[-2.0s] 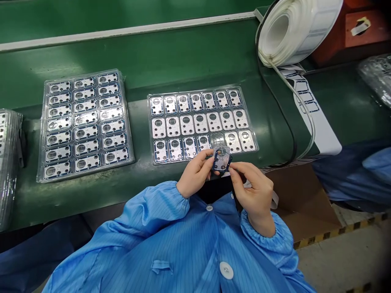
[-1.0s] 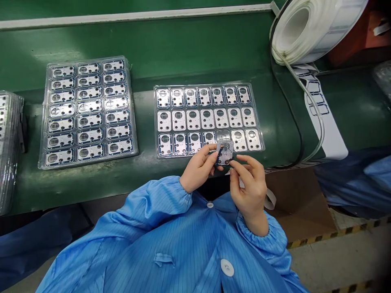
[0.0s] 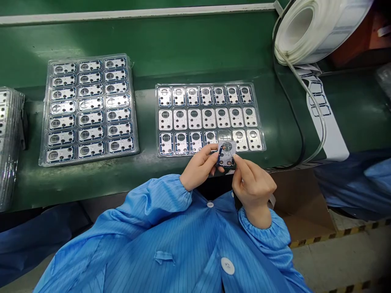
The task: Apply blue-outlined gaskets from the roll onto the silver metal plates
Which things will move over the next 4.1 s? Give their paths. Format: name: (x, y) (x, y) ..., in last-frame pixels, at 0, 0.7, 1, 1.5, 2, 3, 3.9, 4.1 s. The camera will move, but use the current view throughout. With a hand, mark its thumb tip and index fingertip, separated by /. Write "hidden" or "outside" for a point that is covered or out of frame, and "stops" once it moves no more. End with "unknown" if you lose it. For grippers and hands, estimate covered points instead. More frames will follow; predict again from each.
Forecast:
silver metal plate with blue gasket: (226, 154) (227, 154) (228, 155) (229, 155) (224, 165) (226, 174) (235, 174) (230, 184)
left hand: (224, 152)/(227, 150) (224, 153)/(225, 149) (225, 153)/(228, 152) (230, 164)/(225, 149) (230, 156)/(231, 155) (234, 160)/(227, 167) (231, 178)/(236, 176) (235, 177)/(235, 176)
right hand: (241, 169)/(232, 156) (243, 158)/(232, 157) (236, 157)/(232, 164) (237, 157)/(233, 165) (231, 165)/(232, 175) (234, 163)/(233, 170) (240, 177)/(243, 172) (238, 173)/(240, 171)

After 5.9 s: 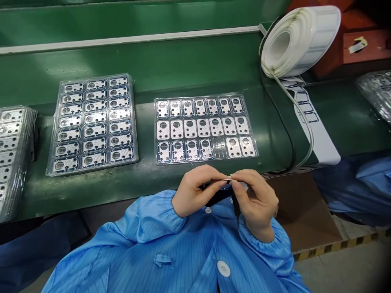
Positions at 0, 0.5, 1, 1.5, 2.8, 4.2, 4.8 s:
silver metal plate with blue gasket: (227, 181) (227, 184) (226, 184) (217, 174) (220, 146) stops
white gasket backing strip: (314, 127) (314, 127) (314, 127) (314, 127) hidden (316, 166) (314, 165)
left hand: (226, 183)/(231, 182) (227, 187)/(229, 187) (229, 188)/(228, 186) (220, 162)/(225, 161) (245, 200)/(245, 202) (269, 195)/(270, 191) (272, 196)/(274, 193)
right hand: (232, 181)/(230, 177) (231, 187)/(228, 185) (230, 186)/(227, 184) (240, 179)/(236, 166) unknown

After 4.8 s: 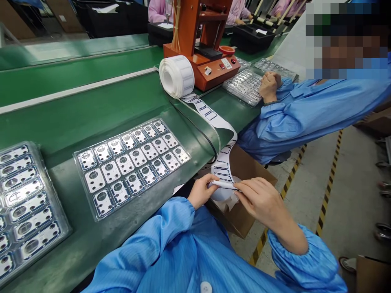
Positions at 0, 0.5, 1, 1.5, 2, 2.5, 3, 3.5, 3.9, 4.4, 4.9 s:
silver metal plate: (171, 161) (171, 161) (171, 161) (171, 161) (171, 161) (178, 186) (168, 191) stops
blue-outlined gasket: (225, 185) (231, 191) (242, 181) (211, 175) (209, 175) (200, 174) (181, 186) (176, 190) (176, 192) (173, 191) (171, 190)
white gasket backing strip: (225, 150) (225, 149) (216, 125) stops
left hand: (219, 185)/(220, 181) (222, 190)/(216, 175) (207, 185)/(203, 182) (177, 164)/(166, 155) (175, 165)/(168, 154) (179, 183)/(176, 174) (165, 190)/(170, 184) stops
right hand: (237, 190)/(234, 187) (244, 194)/(240, 193) (240, 185)/(242, 185) (218, 179)/(218, 180) (217, 179)/(216, 179) (201, 178)/(202, 180) (183, 192)/(185, 190) (177, 196)/(179, 193) stops

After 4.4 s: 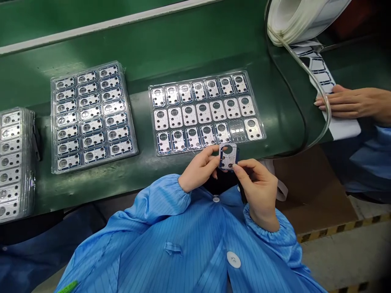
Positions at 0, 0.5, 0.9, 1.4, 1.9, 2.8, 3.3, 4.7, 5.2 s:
silver metal plate: (228, 156) (227, 156) (227, 155) (227, 156) (226, 155) (221, 151) (223, 152) (227, 160) (227, 161)
blue-outlined gasket: (230, 160) (228, 158) (228, 158) (227, 158) (226, 157) (222, 153) (223, 154) (227, 161) (227, 162)
right hand: (234, 167)/(234, 168) (233, 166)/(233, 167) (233, 166)/(233, 166) (232, 166)/(232, 168) (234, 169)/(230, 166) (230, 172)/(225, 156) (235, 169)/(228, 157) (234, 159)/(232, 166) (235, 158)/(234, 169)

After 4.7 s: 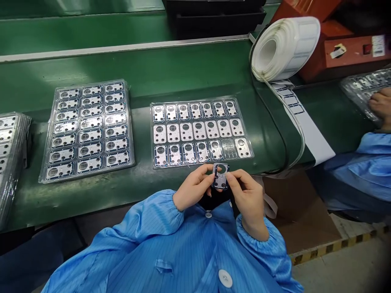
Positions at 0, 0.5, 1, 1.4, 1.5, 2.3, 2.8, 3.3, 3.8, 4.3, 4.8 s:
silver metal plate: (221, 176) (221, 176) (220, 180) (221, 193) (222, 194) (227, 146) stops
blue-outlined gasket: (221, 177) (221, 177) (220, 181) (221, 194) (221, 195) (226, 147) stops
blue-outlined gasket: hidden hidden hidden hidden hidden hidden hidden hidden (273, 194) (280, 192) (288, 194)
white gasket backing strip: (307, 128) (307, 128) (307, 128) (307, 128) (307, 128) (307, 128) (297, 139) (303, 148) (312, 162) (316, 163) (318, 162)
left hand: (221, 175)/(223, 171) (221, 173)/(224, 170) (222, 177)/(224, 173) (222, 179)/(223, 186) (224, 181)/(224, 187) (230, 139)/(229, 136) (246, 200)/(247, 201) (250, 198)/(252, 195) (265, 194)/(271, 179) (272, 194)/(273, 183) (275, 194)/(275, 190)
right hand: (227, 175)/(225, 181) (228, 175)/(227, 185) (226, 178)/(228, 189) (227, 178)/(227, 189) (226, 178)/(227, 190) (290, 189)/(273, 188) (288, 165)/(289, 164) unknown

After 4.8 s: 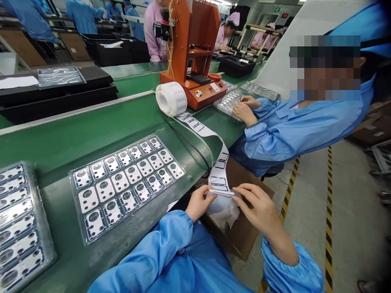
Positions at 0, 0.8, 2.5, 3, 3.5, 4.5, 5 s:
silver metal plate: (176, 170) (176, 170) (176, 170) (176, 170) (176, 170) (173, 205) (173, 204)
blue-outlined gasket: (221, 192) (223, 192) hidden hidden (199, 200) (182, 206) (180, 205)
white gasket backing strip: (221, 161) (220, 162) (203, 144) stops
left hand: (217, 196)/(216, 193) (221, 196)/(220, 192) (183, 176)/(173, 168) (183, 175)/(174, 167) (183, 176)/(174, 169) (171, 204)/(175, 196) (171, 205)/(175, 198)

